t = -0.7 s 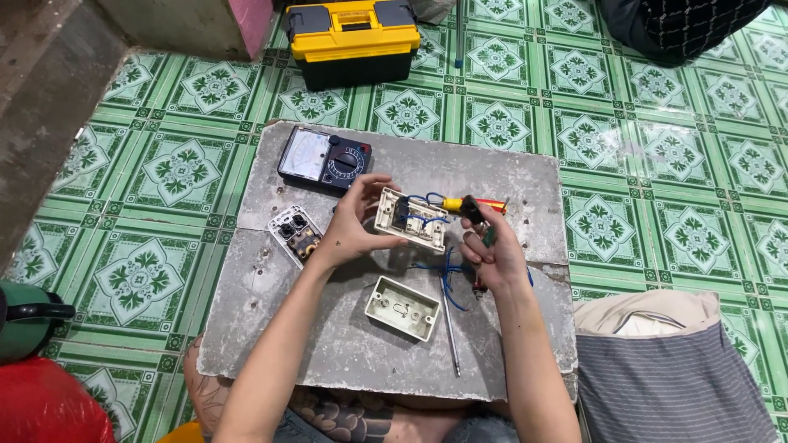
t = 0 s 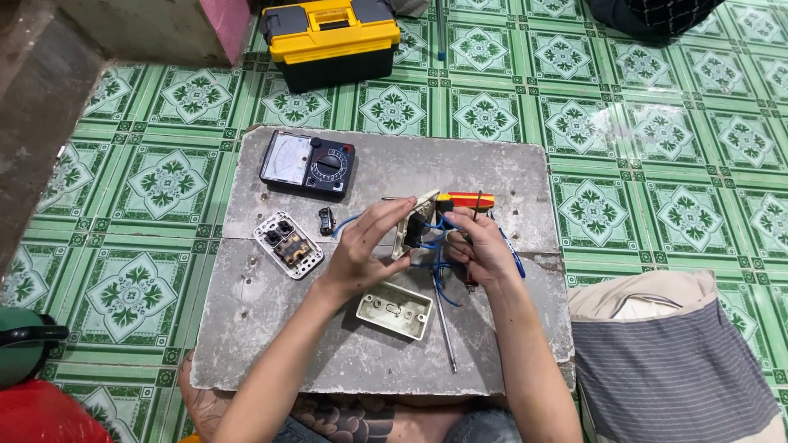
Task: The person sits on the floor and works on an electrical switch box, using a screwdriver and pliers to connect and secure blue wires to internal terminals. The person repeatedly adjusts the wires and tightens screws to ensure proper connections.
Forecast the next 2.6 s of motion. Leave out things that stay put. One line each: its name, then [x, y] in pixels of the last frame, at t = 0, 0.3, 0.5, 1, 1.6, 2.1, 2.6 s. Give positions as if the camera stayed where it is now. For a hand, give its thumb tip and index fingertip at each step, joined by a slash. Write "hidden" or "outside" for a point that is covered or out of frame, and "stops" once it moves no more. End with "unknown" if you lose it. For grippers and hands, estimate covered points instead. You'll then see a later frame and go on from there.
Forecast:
cream switch faceplate with blue wires: [416, 223] [418, 223] [417, 221] [417, 213] [421, 213] [411, 211] [398, 214]
small green-handled screwdriver: [472, 225] [478, 226] [489, 225] [471, 225] [462, 232] [454, 237] [442, 243]
black switch module: [445, 210] [456, 205] [469, 197] [437, 211] [428, 216] [414, 212] [398, 213]
left hand: [418, 245]/[417, 203] [416, 244]/[425, 217] [410, 240]/[423, 220] [409, 235]/[416, 220] [408, 234]/[408, 229] [409, 246]/[386, 212] [399, 221]/[368, 197]
right hand: [448, 215]/[451, 214] [458, 211]/[461, 208] [473, 203]/[475, 201] [431, 222]/[439, 214] [418, 231]/[430, 224] [423, 231]/[420, 220] [421, 246]/[407, 221]

